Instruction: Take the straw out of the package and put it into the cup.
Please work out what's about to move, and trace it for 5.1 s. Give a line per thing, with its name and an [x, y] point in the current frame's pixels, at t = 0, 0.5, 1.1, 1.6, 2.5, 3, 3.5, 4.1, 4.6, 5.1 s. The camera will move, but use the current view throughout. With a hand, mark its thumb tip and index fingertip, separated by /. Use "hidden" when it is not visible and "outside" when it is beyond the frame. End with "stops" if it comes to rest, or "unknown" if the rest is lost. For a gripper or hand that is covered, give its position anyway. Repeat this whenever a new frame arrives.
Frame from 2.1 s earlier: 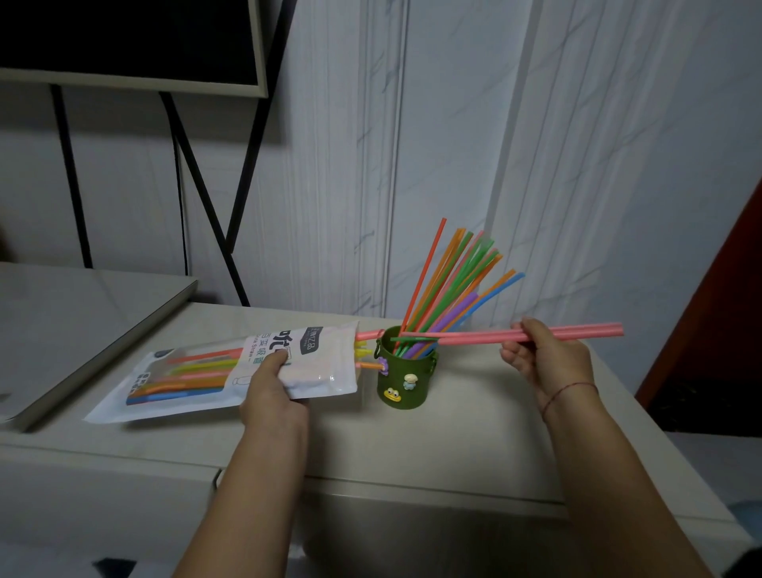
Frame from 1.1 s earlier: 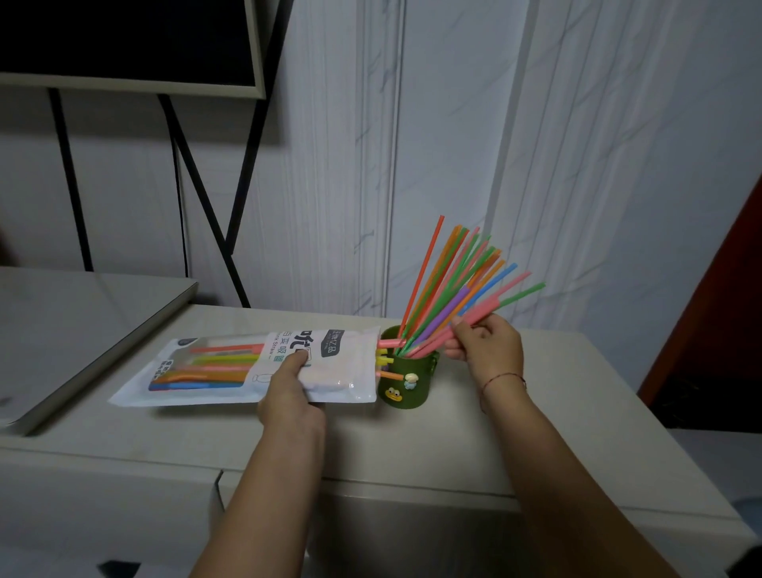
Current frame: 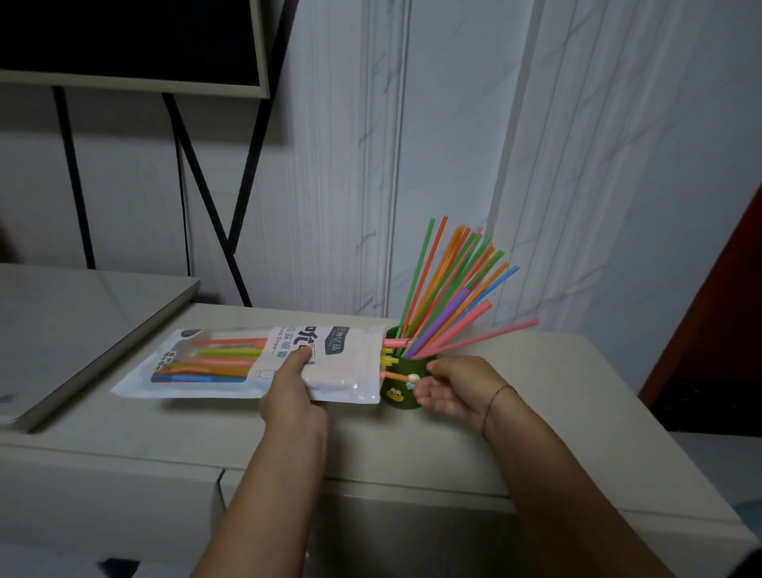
plastic straw package: [258, 364] [260, 362] [270, 358] [263, 366] [256, 369] [260, 369] [270, 367] [244, 377] [256, 375] [260, 372]
bunch of pink and yellow straws: hidden hidden [402, 354] [384, 346] [399, 346] [417, 340] [439, 341] [495, 330] [476, 325] [461, 322]
left hand: [319, 347]/[296, 345] [322, 346]/[300, 345] [330, 344]/[307, 341] [313, 336]/[300, 337] [313, 347]/[294, 348] [313, 344]/[294, 349] [329, 349]/[309, 350] [302, 354]/[285, 359] [312, 352]/[296, 359] [317, 351]/[301, 355]
right hand: [425, 366]/[417, 371] [436, 327]/[432, 349] [403, 337]/[399, 339] [434, 340]/[428, 336] [414, 342]/[407, 332] [419, 330]/[414, 328] [420, 333]/[417, 332] [477, 319]/[475, 323] [444, 327]/[440, 336] [459, 312]/[456, 319]

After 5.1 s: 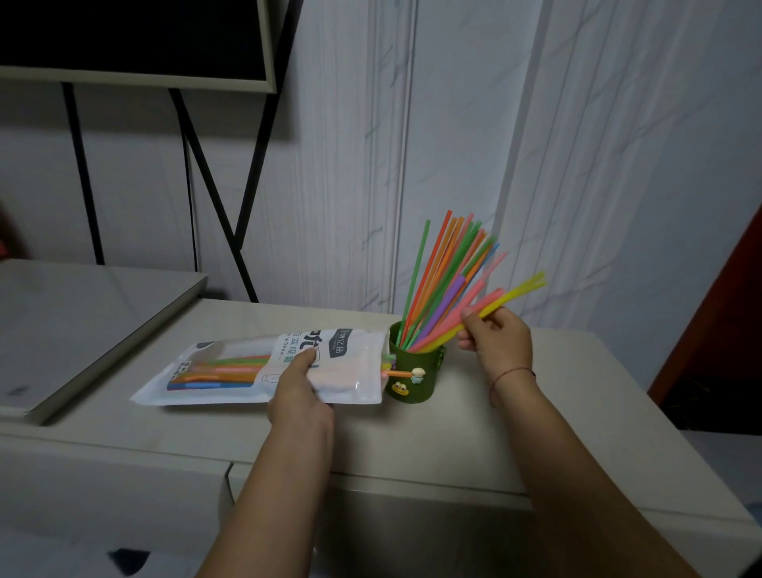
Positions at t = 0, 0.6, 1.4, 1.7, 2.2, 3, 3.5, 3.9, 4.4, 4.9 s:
plastic straw package: [267, 367] [275, 363] [267, 298] [278, 304] [270, 335] [276, 346] [279, 347] [284, 348] [263, 358] [276, 355]
bunch of green, yellow and orange straws: hidden hidden [423, 369] [431, 360] [413, 340] [414, 331] [417, 324] [430, 325] [449, 326] [462, 320]
left hand: [324, 347]/[308, 350] [330, 343]/[312, 344] [357, 316]/[335, 306] [371, 325]/[351, 312] [350, 328]/[330, 320] [347, 330]/[327, 326] [345, 327]/[329, 326] [353, 334]/[332, 332] [336, 331]/[318, 330] [350, 335]/[328, 337]
right hand: [466, 308]/[463, 315] [444, 332]/[447, 339] [416, 335]/[396, 330] [418, 328]/[404, 326] [423, 334]/[423, 334] [421, 322]/[419, 318] [441, 307]/[432, 308] [425, 318]/[420, 316] [462, 313]/[459, 316] [436, 310]/[433, 313]

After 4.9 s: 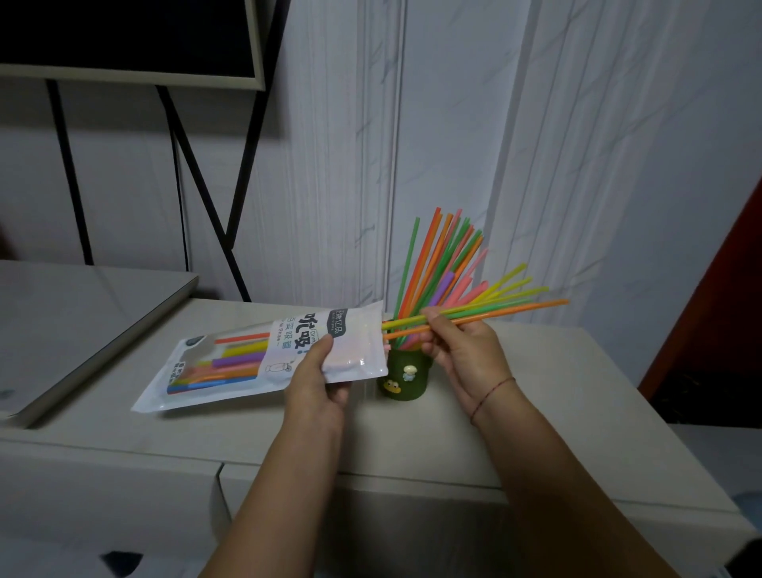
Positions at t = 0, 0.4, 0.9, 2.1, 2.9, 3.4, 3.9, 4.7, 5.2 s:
plastic straw package: [267, 354] [235, 369] [253, 362] [261, 353] [262, 353] [258, 335] [262, 289] [261, 339] [256, 353]
bunch of green, yellow and orange straws: [452, 317] [518, 314] [470, 302] [462, 316] [457, 307] [463, 300] stops
bunch of yellow, red and green straws: hidden hidden hidden hidden hidden hidden [419, 352] [393, 336] [390, 330]
left hand: [341, 334]/[319, 336] [311, 337]/[291, 340] [326, 336]/[305, 340] [332, 333]/[310, 336] [334, 333]/[313, 335] [341, 329]/[321, 324] [360, 324]/[346, 311] [333, 331]/[314, 325] [323, 334]/[305, 333]
right hand: [427, 308]/[423, 311] [494, 302]/[490, 307] [437, 315]/[431, 320] [422, 342]/[444, 334] [449, 309]/[448, 319] [423, 334]/[416, 348] [413, 322]/[391, 319] [407, 334]/[400, 329] [441, 318]/[438, 317]

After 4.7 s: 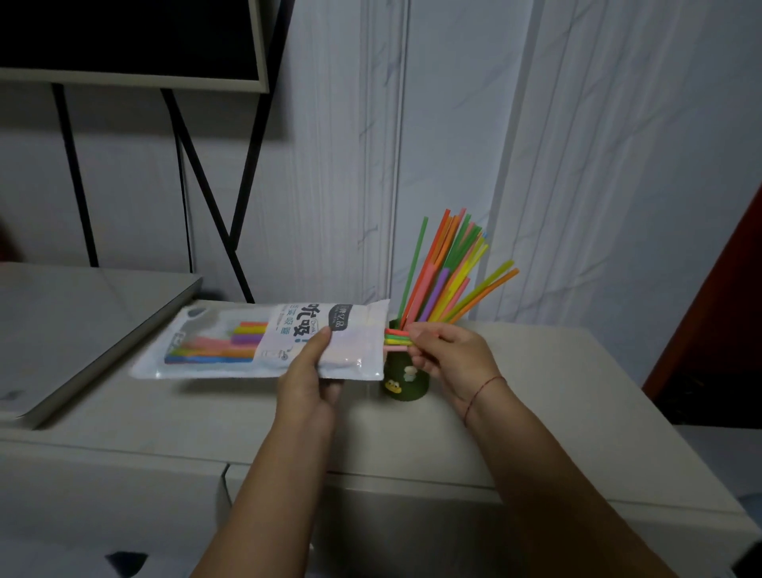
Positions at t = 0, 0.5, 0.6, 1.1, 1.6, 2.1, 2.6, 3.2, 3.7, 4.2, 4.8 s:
plastic straw package: [267, 340] [261, 354] [264, 351] [255, 360] [271, 355] [254, 367] [242, 369] [240, 373] [242, 372] [247, 368] [260, 355]
bunch of yellow, red and green straws: [398, 337] [395, 330] [399, 332] [412, 329] [422, 330] [444, 317] [486, 309] [537, 303] [566, 294] [477, 294] [469, 304]
left hand: [338, 331]/[319, 326] [327, 335]/[309, 334] [332, 333]/[313, 333] [317, 328]/[302, 331] [335, 334]/[315, 336] [321, 337]/[302, 340] [313, 336]/[294, 342] [315, 341]/[294, 349] [317, 343]/[295, 352] [320, 341]/[297, 352] [327, 336]/[306, 339]
right hand: [411, 335]/[405, 330] [445, 319]/[443, 318] [428, 322]/[426, 318] [447, 314]/[439, 317] [426, 319]/[421, 314] [447, 302]/[440, 306] [492, 286]/[482, 296] [550, 280]/[541, 289] [567, 276]/[557, 285] [441, 301]/[441, 318] [456, 307]/[465, 321]

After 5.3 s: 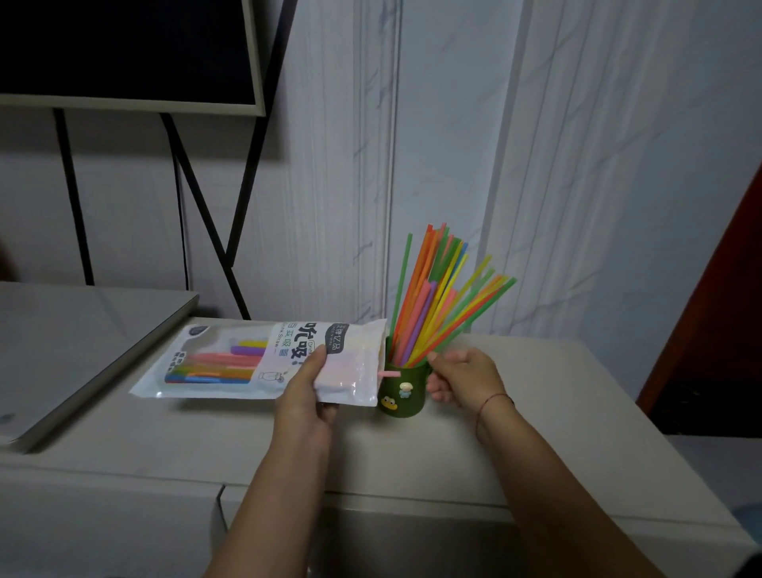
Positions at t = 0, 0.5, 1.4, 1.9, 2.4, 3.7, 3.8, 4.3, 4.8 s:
plastic straw package: [265, 360] [251, 301] [248, 380] [273, 375] [258, 385] [256, 372] [257, 371] [237, 385] [240, 386]
pair of thick yellow and purple straws: hidden [407, 374] [372, 354] [431, 346] [469, 337] [434, 337] stops
bunch of thin pink and yellow straws: hidden hidden [376, 371] [387, 380] [381, 378] [384, 379] [387, 379] [376, 363] [392, 360]
left hand: [332, 348]/[314, 345] [353, 340]/[331, 326] [315, 354]/[295, 357] [336, 360]/[317, 357] [325, 360]/[304, 363] [329, 356]/[305, 358] [330, 357]/[306, 359] [309, 359]/[290, 362] [314, 360]/[291, 367]
right hand: [429, 353]/[434, 367] [400, 362]/[372, 372] [431, 346]/[423, 345] [407, 341]/[404, 338] [458, 330]/[456, 335] [419, 346]/[413, 376] [403, 351]/[396, 375] [429, 347]/[422, 347] [417, 342]/[414, 342]

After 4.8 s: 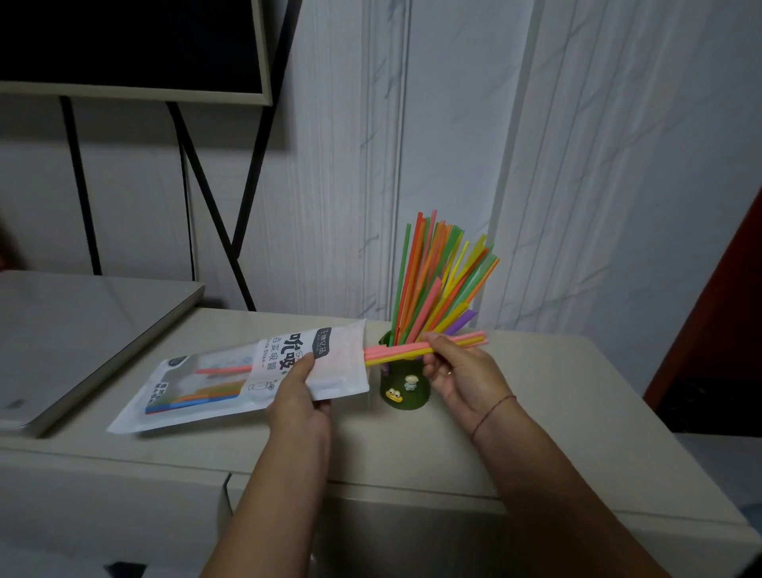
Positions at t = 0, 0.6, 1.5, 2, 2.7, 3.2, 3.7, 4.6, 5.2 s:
plastic straw package: [246, 375] [250, 375] [235, 386] [239, 384] [243, 380] [251, 326] [256, 291] [276, 279] [272, 288]
bunch of thin pink and yellow straws: [399, 352] [425, 350] [519, 333] [473, 320] [456, 320] stops
left hand: [321, 351]/[297, 357] [323, 352]/[298, 357] [310, 357]/[291, 361] [314, 357]/[293, 364] [319, 356]/[298, 363] [338, 334]/[318, 329] [358, 330]/[338, 318] [369, 330]/[344, 313] [317, 318]/[330, 312]
right hand: [424, 334]/[421, 334] [417, 339]/[412, 339] [502, 320]/[502, 324] [444, 320]/[437, 328] [412, 346]/[423, 368] [405, 341]/[382, 354] [400, 349]/[377, 349] [398, 362]/[380, 365] [400, 369]/[382, 369]

